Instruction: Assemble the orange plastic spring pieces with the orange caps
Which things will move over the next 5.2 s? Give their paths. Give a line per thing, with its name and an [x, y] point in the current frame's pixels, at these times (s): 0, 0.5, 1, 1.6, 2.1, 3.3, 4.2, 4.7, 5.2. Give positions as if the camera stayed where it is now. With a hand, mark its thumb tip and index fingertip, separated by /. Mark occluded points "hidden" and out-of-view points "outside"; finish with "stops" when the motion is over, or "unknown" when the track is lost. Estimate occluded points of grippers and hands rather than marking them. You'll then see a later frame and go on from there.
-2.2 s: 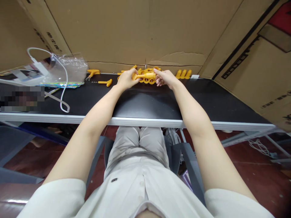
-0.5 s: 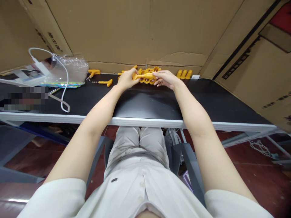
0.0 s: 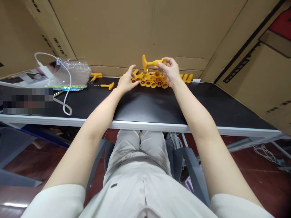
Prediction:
orange T-handle corkscrew: [145, 64] [149, 71] [150, 72] hidden hidden hidden hidden hidden hidden
orange plastic cap: [159, 62] [152, 70] [153, 73] stops
orange T-handle corkscrew: [110, 86] [110, 86] [110, 86] [110, 86] [110, 86] [110, 86] hidden hidden [136, 81]
orange plastic cap: [181, 76] [181, 76] [181, 76] hidden hidden [179, 86] [181, 86] [180, 80] [162, 82]
left hand: [138, 83]/[137, 70] [138, 84]/[138, 85] [138, 85]/[139, 86] [139, 85]/[139, 87] [139, 85]/[139, 87] [136, 83]/[135, 83] [118, 73]/[111, 75] unknown
right hand: [152, 62]/[158, 60] [149, 76]/[147, 68] [179, 69]/[176, 65] [179, 80]/[180, 75] [177, 82]/[176, 77] [176, 82]/[182, 83] [176, 87]/[182, 84] [178, 85]/[181, 79] [164, 86]/[162, 82]

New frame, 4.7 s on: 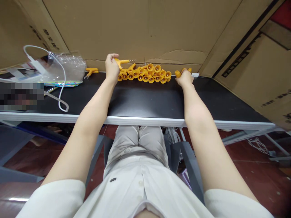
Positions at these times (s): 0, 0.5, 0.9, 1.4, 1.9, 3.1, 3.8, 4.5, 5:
orange plastic cap: [178, 74] [160, 76] [153, 78] [151, 74] stops
right hand: [176, 79]/[179, 73] [163, 81]/[160, 76] [153, 83]/[151, 78] [148, 80]/[148, 70] [149, 61]/[151, 77] [148, 70]/[153, 72] [151, 59]/[151, 76] [149, 74]/[152, 72] [148, 67]/[154, 74]

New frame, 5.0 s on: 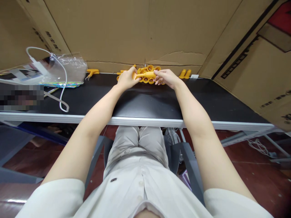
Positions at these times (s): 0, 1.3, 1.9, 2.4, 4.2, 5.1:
orange T-handle corkscrew: [136, 76] [137, 73] [145, 64] [146, 66] stops
orange plastic cap: [151, 74] [153, 70] [146, 69] stops
orange T-handle corkscrew: [93, 71] [93, 71] [93, 71] [93, 71] [93, 71] [109, 76]
left hand: [138, 80]/[136, 75] [140, 80]/[139, 67] [138, 81]/[138, 83] [138, 83]/[139, 85] [100, 79]/[89, 74] [111, 79]/[108, 78]
right hand: [148, 69]/[154, 75] [154, 61]/[154, 67] [144, 71]/[143, 67] [173, 60]/[173, 60] [175, 83]/[177, 81] [174, 84]/[177, 81]

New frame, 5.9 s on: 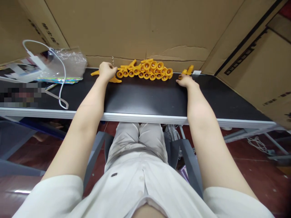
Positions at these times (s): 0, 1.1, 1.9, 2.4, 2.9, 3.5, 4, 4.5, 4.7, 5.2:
orange T-handle corkscrew: [114, 79] [119, 84] [129, 80] [130, 82] [129, 83] [129, 83] [129, 82] [128, 74] [130, 75] [130, 76]
orange plastic cap: [183, 74] [182, 77] [181, 77] [181, 77] [181, 77] [181, 76] [180, 77] [177, 58] [159, 68] [154, 74]
left hand: [115, 70]/[115, 70] [121, 88]/[117, 87] [129, 83]/[129, 80] [130, 83]/[130, 81] [114, 73]/[105, 62] [67, 64]/[50, 55] [130, 85]/[129, 85] [128, 81]/[130, 72] [129, 81]/[131, 74] [129, 82]/[131, 75]
right hand: [175, 81]/[179, 77] [177, 81]/[182, 75] [178, 81]/[182, 77] [178, 81]/[183, 78] [178, 81]/[181, 78] [178, 80]/[181, 77] [178, 81]/[181, 78] [173, 63]/[174, 59] [161, 74]/[162, 65] [155, 81]/[157, 73]

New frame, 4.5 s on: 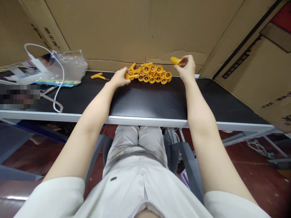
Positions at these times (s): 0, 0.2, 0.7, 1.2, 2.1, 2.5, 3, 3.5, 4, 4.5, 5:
orange T-handle corkscrew: [128, 76] [130, 78] [129, 78] [131, 77] [134, 78] [134, 77] [134, 76] stops
orange plastic cap: [176, 61] [158, 72] [154, 77] [152, 78] [151, 78] [151, 77] [151, 75] stops
left hand: [128, 83]/[130, 74] [129, 83]/[131, 76] [129, 84]/[131, 77] [132, 82]/[133, 77] [134, 82]/[136, 77] [135, 81]/[136, 76] [134, 80]/[136, 75] stops
right hand: [172, 66]/[173, 62] [160, 76]/[161, 68] [154, 83]/[157, 76] [150, 83]/[154, 75] [150, 75]/[155, 77] [152, 71]/[155, 76] [148, 72]/[153, 76] [153, 62]/[153, 78] [149, 72]/[155, 76] [149, 68]/[154, 76] [148, 73]/[153, 74]

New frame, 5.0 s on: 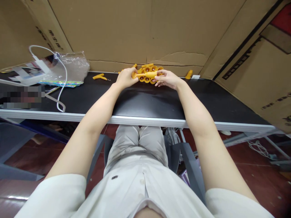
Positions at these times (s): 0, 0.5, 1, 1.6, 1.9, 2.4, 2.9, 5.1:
orange T-handle corkscrew: [135, 75] [136, 75] [136, 75] [136, 75] [137, 75] [137, 76] [138, 76] [174, 56]
orange plastic cap: [152, 74] [153, 75] [153, 75] [151, 74] [151, 75] [151, 75] [153, 76] [178, 65]
right hand: [149, 74]/[154, 75] [152, 62]/[155, 77] [157, 60]/[156, 78] [150, 77]/[153, 73] [151, 74]/[153, 74] [150, 71]/[156, 76] [151, 66]/[155, 76] [168, 65]/[172, 59]

